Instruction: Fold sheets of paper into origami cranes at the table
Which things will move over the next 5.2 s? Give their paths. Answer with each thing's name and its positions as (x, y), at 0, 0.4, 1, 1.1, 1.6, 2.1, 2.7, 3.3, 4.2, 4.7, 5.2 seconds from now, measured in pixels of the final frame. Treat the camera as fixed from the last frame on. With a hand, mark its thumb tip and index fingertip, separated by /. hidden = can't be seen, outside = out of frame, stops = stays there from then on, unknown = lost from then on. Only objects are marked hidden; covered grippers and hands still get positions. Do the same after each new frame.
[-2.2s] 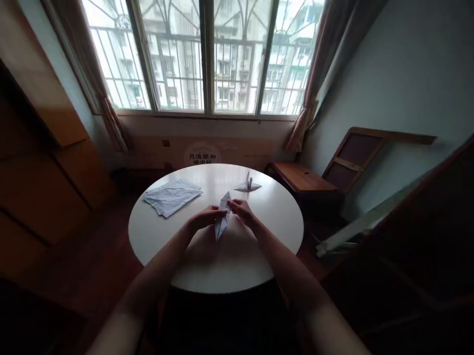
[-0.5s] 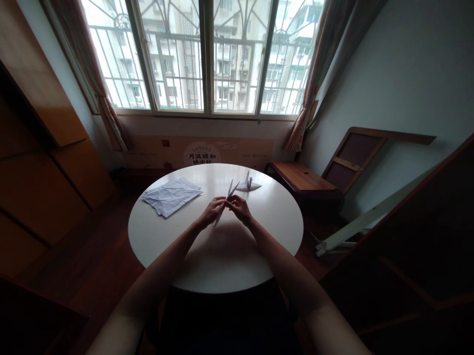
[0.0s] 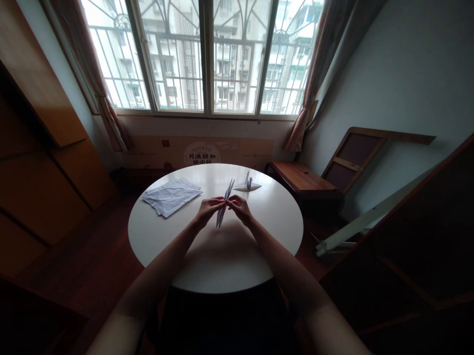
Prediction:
partly folded white paper crane: (224, 203) (224, 203) (224, 200) (224, 200) (225, 200) (225, 200) (224, 205) (223, 206) (223, 211) (223, 216) (222, 221)
left hand: (226, 204)/(226, 202) (226, 203)/(225, 202) (226, 202)/(226, 199) (226, 201)/(226, 199) (225, 203)/(225, 199) (224, 202)/(223, 197) (226, 204)/(223, 203) (225, 202)/(221, 203) (227, 206)/(222, 207) (228, 209)/(229, 210) (228, 215)/(229, 216)

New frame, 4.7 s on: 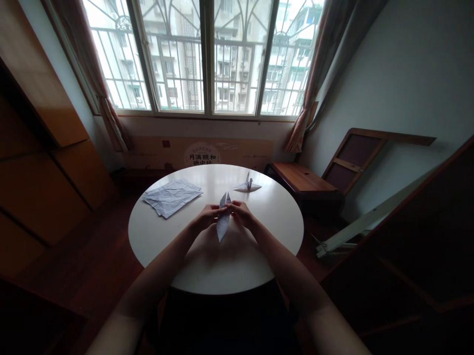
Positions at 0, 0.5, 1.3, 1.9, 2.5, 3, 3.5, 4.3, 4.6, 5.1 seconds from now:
right hand: (226, 205)/(228, 208) (228, 202)/(232, 205) (227, 202)/(229, 205) (231, 197)/(232, 203) (231, 196)/(232, 204) (227, 201)/(232, 208) (225, 204)/(230, 210) (225, 203)/(229, 212) (225, 204)/(228, 212) (223, 206)/(228, 214)

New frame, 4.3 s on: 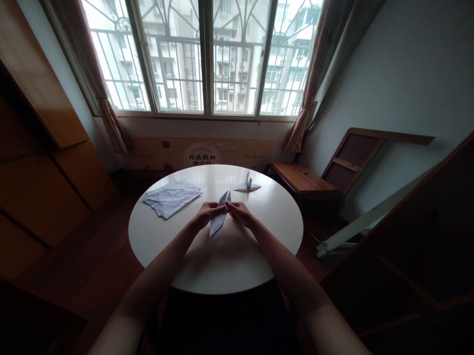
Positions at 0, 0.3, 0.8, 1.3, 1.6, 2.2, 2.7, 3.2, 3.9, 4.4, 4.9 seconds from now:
partly folded white paper crane: (220, 215) (221, 214) (221, 211) (223, 210) (223, 208) (226, 203) (227, 205) (224, 203) (224, 203) (225, 204) (224, 209)
left hand: (227, 207)/(227, 210) (226, 207)/(226, 209) (226, 208)/(225, 208) (225, 207)/(224, 205) (224, 204)/(221, 201) (226, 208)/(223, 198) (224, 205)/(226, 201) (221, 204)/(223, 198) (222, 203)/(223, 198) (223, 202)/(221, 203) (224, 204)/(223, 204)
right hand: (225, 203)/(229, 212) (225, 204)/(228, 213) (223, 206)/(228, 214) (224, 204)/(230, 212) (225, 205)/(229, 213) (228, 200)/(232, 209) (228, 202)/(231, 209) (230, 200)/(228, 194) (228, 201)/(227, 198) stops

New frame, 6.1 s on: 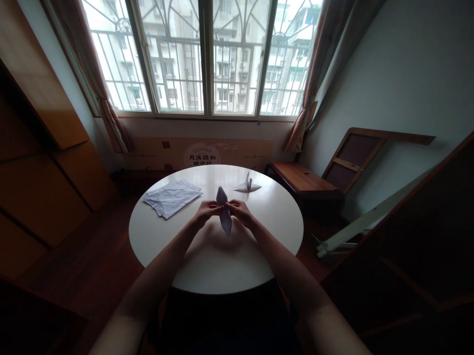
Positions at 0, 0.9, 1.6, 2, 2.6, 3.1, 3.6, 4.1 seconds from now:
partly folded white paper crane: (224, 210) (227, 211) (222, 209) (226, 205) (224, 197) (223, 198) (221, 203) (219, 205)

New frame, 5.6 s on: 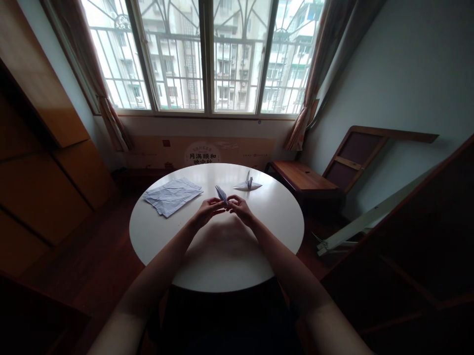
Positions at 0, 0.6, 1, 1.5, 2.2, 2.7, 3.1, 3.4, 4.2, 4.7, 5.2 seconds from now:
left hand: (224, 203)/(224, 204) (224, 202)/(222, 204) (225, 203)/(223, 204) (224, 202)/(223, 201) (225, 205)/(222, 201) (226, 205)/(222, 194) (226, 204)/(222, 195) (225, 203)/(223, 201) (223, 200)/(224, 201) (226, 206)/(224, 196) (226, 204)/(225, 203)

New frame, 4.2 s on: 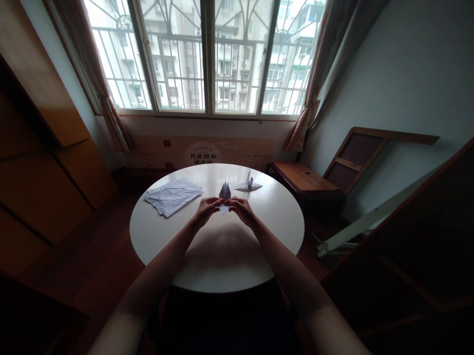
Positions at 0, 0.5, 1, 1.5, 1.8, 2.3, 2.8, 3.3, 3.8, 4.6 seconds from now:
right hand: (230, 202)/(226, 204) (227, 203)/(229, 200) (227, 204)/(231, 195) (225, 206)/(228, 193) (225, 206)/(228, 190) (225, 205)/(231, 199) (226, 204)/(229, 201) (225, 204)/(226, 201) (226, 203)/(228, 193) (230, 204)/(227, 203)

